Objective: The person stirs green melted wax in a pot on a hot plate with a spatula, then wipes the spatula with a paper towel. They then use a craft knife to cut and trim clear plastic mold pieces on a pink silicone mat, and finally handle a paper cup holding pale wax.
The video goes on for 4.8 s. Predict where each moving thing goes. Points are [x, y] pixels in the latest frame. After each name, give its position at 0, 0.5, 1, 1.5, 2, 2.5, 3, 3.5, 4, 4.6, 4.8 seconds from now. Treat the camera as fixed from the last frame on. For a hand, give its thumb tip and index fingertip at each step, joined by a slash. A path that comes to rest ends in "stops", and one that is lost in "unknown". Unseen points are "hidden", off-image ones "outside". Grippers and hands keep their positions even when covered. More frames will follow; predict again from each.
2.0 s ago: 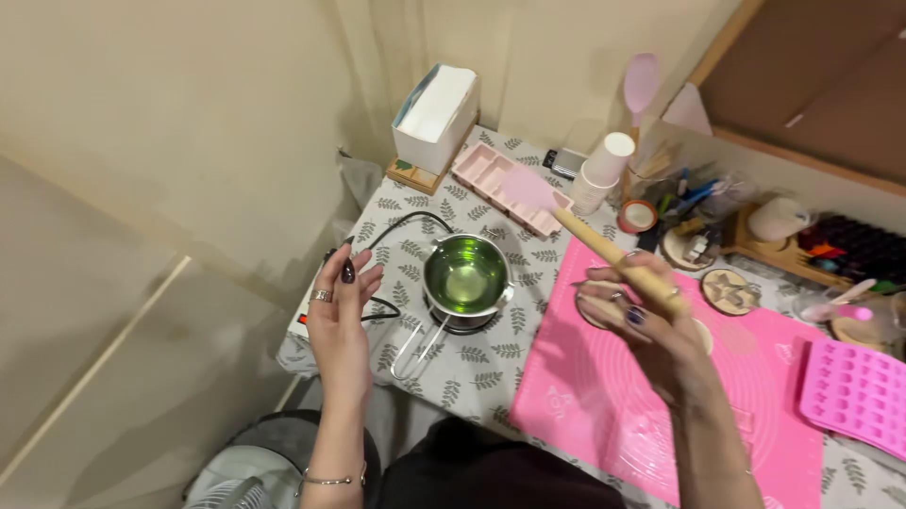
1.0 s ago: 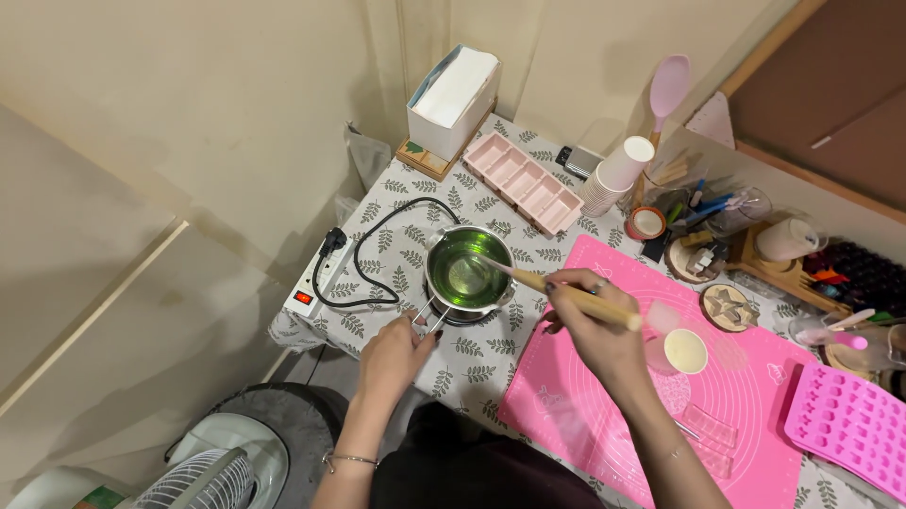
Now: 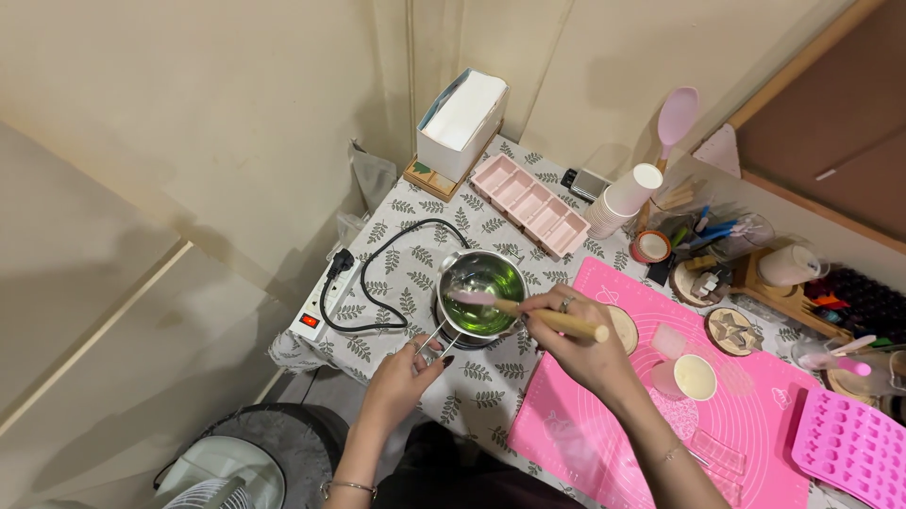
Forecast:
pink silicone spatula with wooden handle: [524, 310] [543, 308] [541, 301] [527, 307] [522, 317] [535, 308] [522, 298] [515, 311] [535, 318] [544, 297] [535, 317]
right hand: [531, 320]/[526, 312] [554, 311]/[546, 306] [547, 301]/[548, 300] [528, 312]/[525, 305] [521, 323]/[521, 320] [538, 306]/[539, 308] [522, 298]/[524, 295] [518, 312]/[517, 312] [535, 316]/[535, 319] [545, 291]/[545, 293] [537, 314]/[535, 315]

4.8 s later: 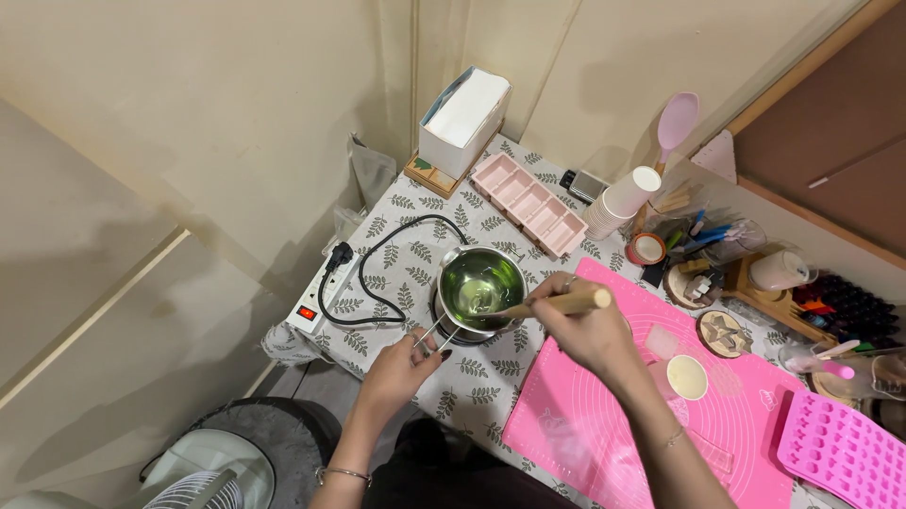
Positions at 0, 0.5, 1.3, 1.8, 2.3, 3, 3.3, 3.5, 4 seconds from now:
pink silicone spatula with wooden handle: [535, 308] [540, 284] [538, 264] [519, 278] [573, 276] [603, 285] [598, 294] [602, 300] [588, 295]
left hand: [437, 356]/[430, 350] [439, 357]/[426, 355] [441, 357]/[429, 353] [442, 356]/[430, 353] [443, 359]/[426, 353] [413, 360]/[388, 329] [399, 312]/[387, 299] [392, 247]/[382, 230] [433, 122]/[437, 113]
right hand: [538, 305]/[535, 307] [542, 279]/[542, 282] [539, 252]/[539, 258] [515, 271]/[515, 275] [594, 260]/[585, 270] [629, 273]/[615, 280] [625, 284]/[611, 289] [628, 289]/[613, 295] [622, 289]/[606, 294]

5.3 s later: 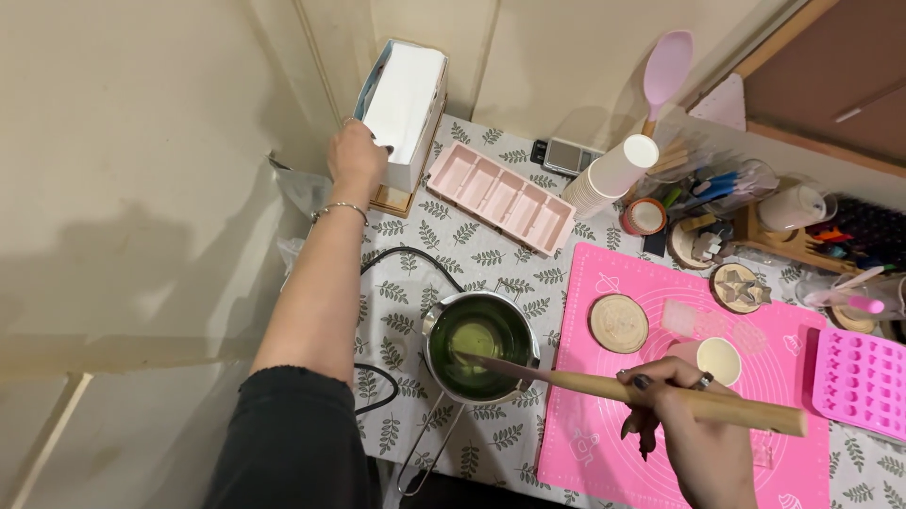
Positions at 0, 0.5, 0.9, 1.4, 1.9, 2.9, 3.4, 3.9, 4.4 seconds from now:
pink silicone spatula with wooden handle: [612, 389] [608, 391] [614, 386] [627, 387] [623, 390] [629, 385] [626, 394] [634, 395] [635, 364]
white paper towel: [403, 96] [405, 100] [400, 62] [390, 103] [384, 135] [290, 191] [211, 467] [309, 431] [354, 413]
left hand: [384, 147]/[363, 135] [388, 150]/[354, 127] [396, 93]/[377, 82] [354, 114]/[366, 114] [334, 144]/[302, 133] [222, 225]/[212, 212] [168, 470]/[177, 425] [274, 445]/[285, 417] [339, 432]/[343, 400]
right hand: [651, 383]/[627, 384] [647, 392]/[629, 389] [653, 384]/[631, 383] [669, 388]/[649, 384] [660, 389]/[640, 389] [677, 391]/[650, 384] [660, 398]/[641, 393] [676, 401]/[655, 395] [697, 377]/[673, 373]

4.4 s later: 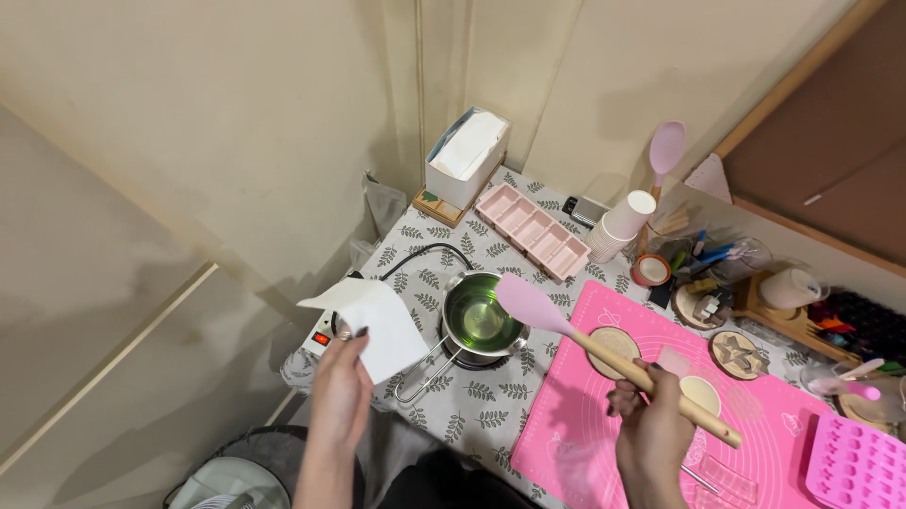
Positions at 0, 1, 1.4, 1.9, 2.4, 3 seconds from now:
pink silicone spatula with wooden handle: [606, 355] [715, 392] [709, 397] [727, 418] [738, 421] [746, 427]
white paper towel: [374, 324] [547, 364] [603, 366] [625, 347] [646, 369] [631, 365]
left hand: [359, 338]/[367, 321] [508, 351]/[526, 344] [551, 383]/[597, 339] [629, 391]/[628, 366] [626, 353]/[636, 366] [616, 348]/[614, 342]
right hand: [656, 371]/[638, 367] [809, 423]/[782, 425] [783, 430]/[765, 430] [826, 449]/[798, 445] [835, 442]/[804, 439] [845, 447]/[810, 443]

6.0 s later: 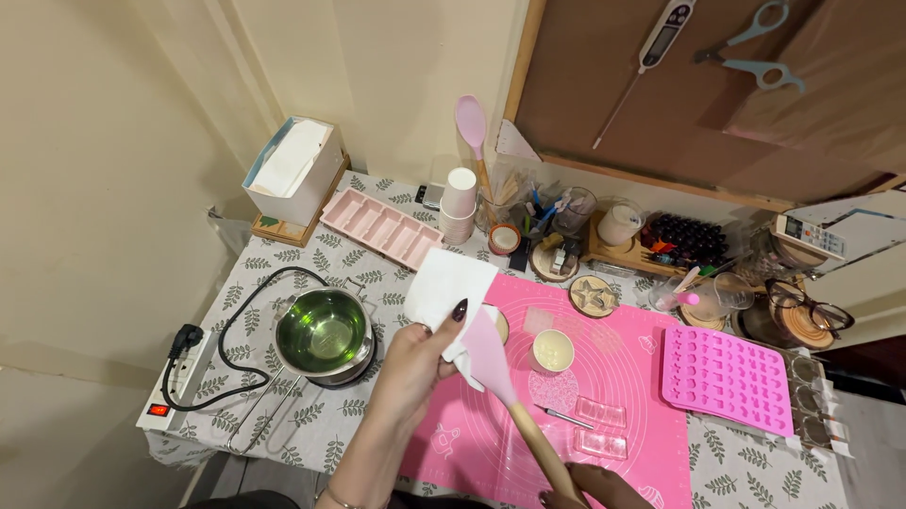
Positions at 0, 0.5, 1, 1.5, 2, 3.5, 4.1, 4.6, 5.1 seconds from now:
pink silicone spatula with wooden handle: hidden hidden [652, 389] [545, 397] [636, 386] hidden [711, 388] [724, 358] [641, 221]
white paper towel: [449, 300] [463, 300] [481, 262] [477, 311] [502, 309] [540, 333] [486, 306] [480, 359] [454, 371]
left hand: [454, 318]/[468, 334] [475, 304]/[492, 311] [480, 272]/[492, 288] [487, 294]/[501, 305] [483, 291]/[506, 301] [500, 298]/[542, 288] [460, 287]/[487, 280] [453, 333]/[475, 331] [433, 345]/[451, 343]

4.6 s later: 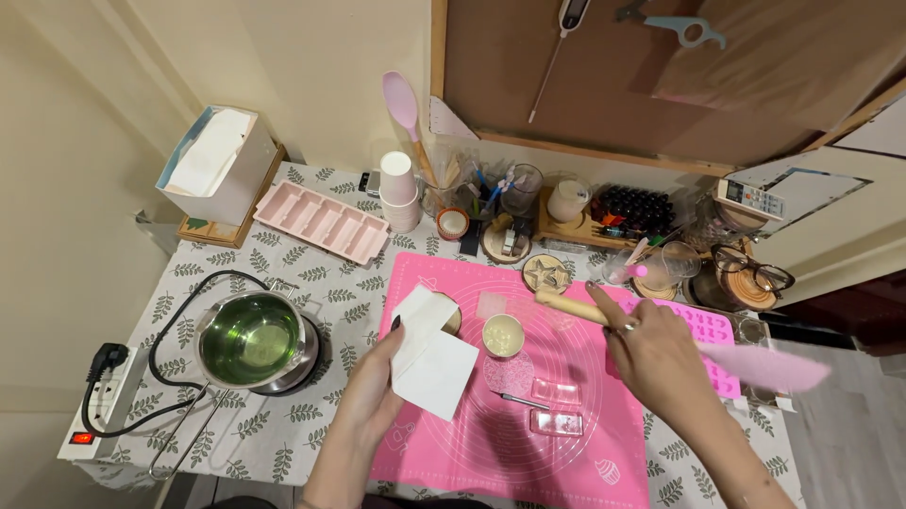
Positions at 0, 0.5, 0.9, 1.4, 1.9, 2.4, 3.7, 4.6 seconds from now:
pink silicone spatula with wooden handle: [668, 336] [589, 198] [477, 150] [443, 167] stops
white paper towel: [430, 353] [405, 367] [401, 367] [407, 331] [458, 374] [445, 369] [396, 379] [450, 410]
left hand: [400, 329]/[425, 325] [381, 343]/[402, 339] [378, 347]/[395, 341] [396, 349]/[374, 289] [437, 390]/[446, 309] [421, 351]/[442, 330] [375, 346]/[398, 336] [452, 374]/[472, 369]
right hand: [613, 336]/[608, 285] [553, 212]/[541, 196] [464, 177]/[464, 167] [428, 229]/[430, 216] [484, 331]/[460, 300] [476, 399]/[453, 373] [405, 391]/[409, 375] [450, 433]/[452, 415]

